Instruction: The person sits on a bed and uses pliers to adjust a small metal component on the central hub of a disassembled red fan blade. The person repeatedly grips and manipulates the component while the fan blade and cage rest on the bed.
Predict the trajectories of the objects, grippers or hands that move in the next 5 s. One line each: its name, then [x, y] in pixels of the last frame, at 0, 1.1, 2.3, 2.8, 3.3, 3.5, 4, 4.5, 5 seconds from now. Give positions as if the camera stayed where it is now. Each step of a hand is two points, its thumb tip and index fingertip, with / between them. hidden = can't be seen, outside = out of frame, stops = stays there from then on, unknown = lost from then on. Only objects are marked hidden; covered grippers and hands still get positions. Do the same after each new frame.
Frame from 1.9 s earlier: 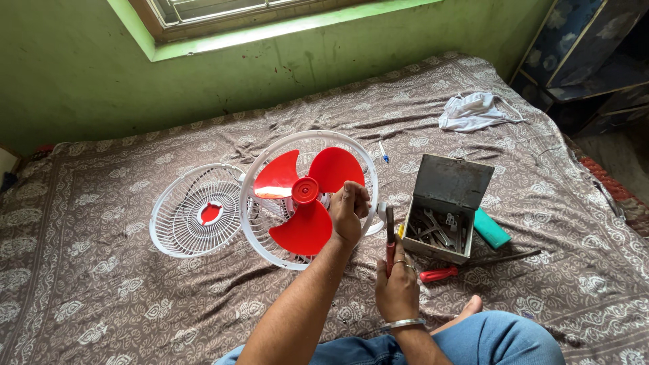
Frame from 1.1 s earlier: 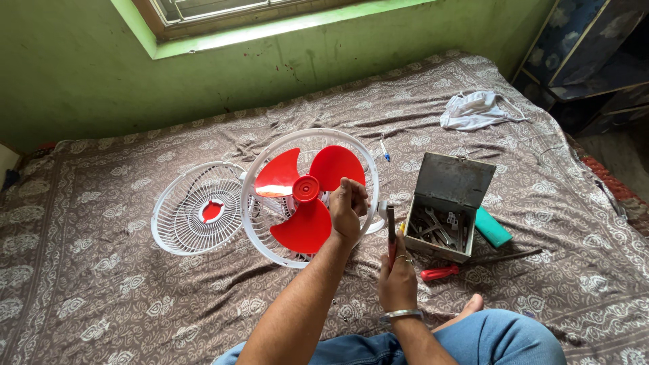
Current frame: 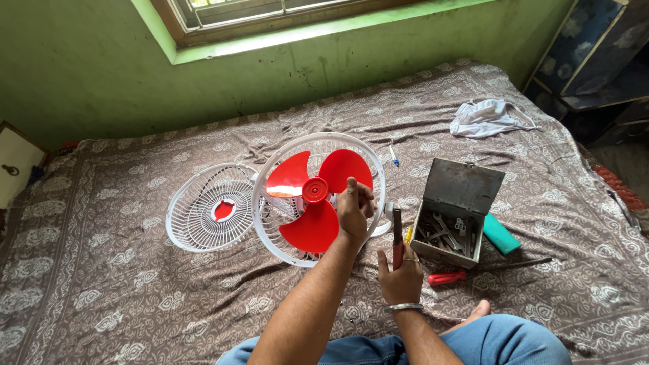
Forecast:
left hand: [346, 181]/[369, 198] [344, 162]/[369, 179] [367, 173]/[374, 191] [364, 196]/[354, 207] [355, 189]/[349, 206] [357, 191]/[348, 208] [363, 213]/[353, 225] [365, 218]/[359, 234] [357, 212]/[350, 225]

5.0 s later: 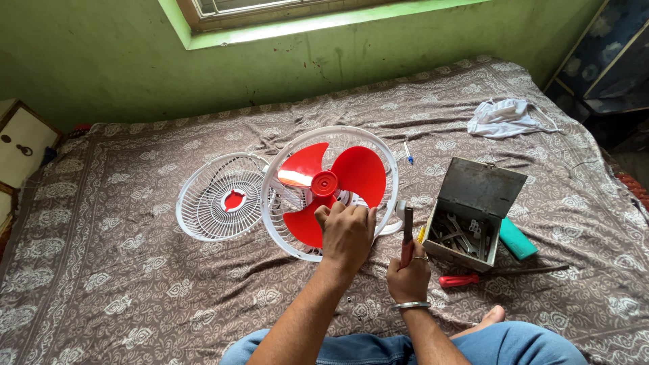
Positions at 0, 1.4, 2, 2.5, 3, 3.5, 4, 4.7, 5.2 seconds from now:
left hand: [374, 210]/[365, 222] [375, 211]/[366, 227] [370, 209]/[358, 226] [374, 212]/[366, 229] [376, 219]/[368, 233] [380, 220]/[368, 234] [379, 218]/[371, 235] [375, 217]/[369, 235] [381, 221]/[369, 239]

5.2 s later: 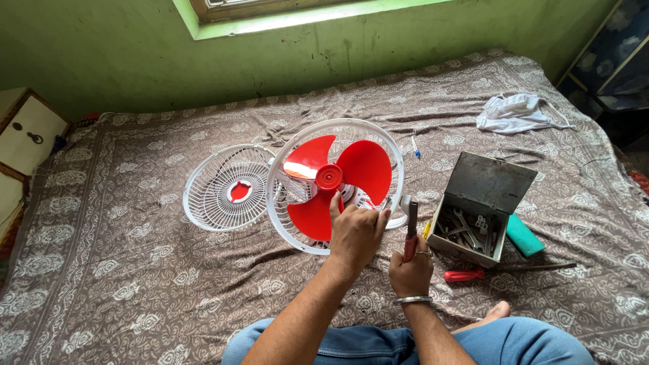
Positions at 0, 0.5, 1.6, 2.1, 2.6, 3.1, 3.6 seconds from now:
left hand: [387, 212]/[375, 230] [382, 210]/[373, 227] [380, 213]/[372, 220] [383, 209]/[371, 219] [379, 210]/[368, 220] [380, 192]/[377, 199] [390, 183]/[391, 177]

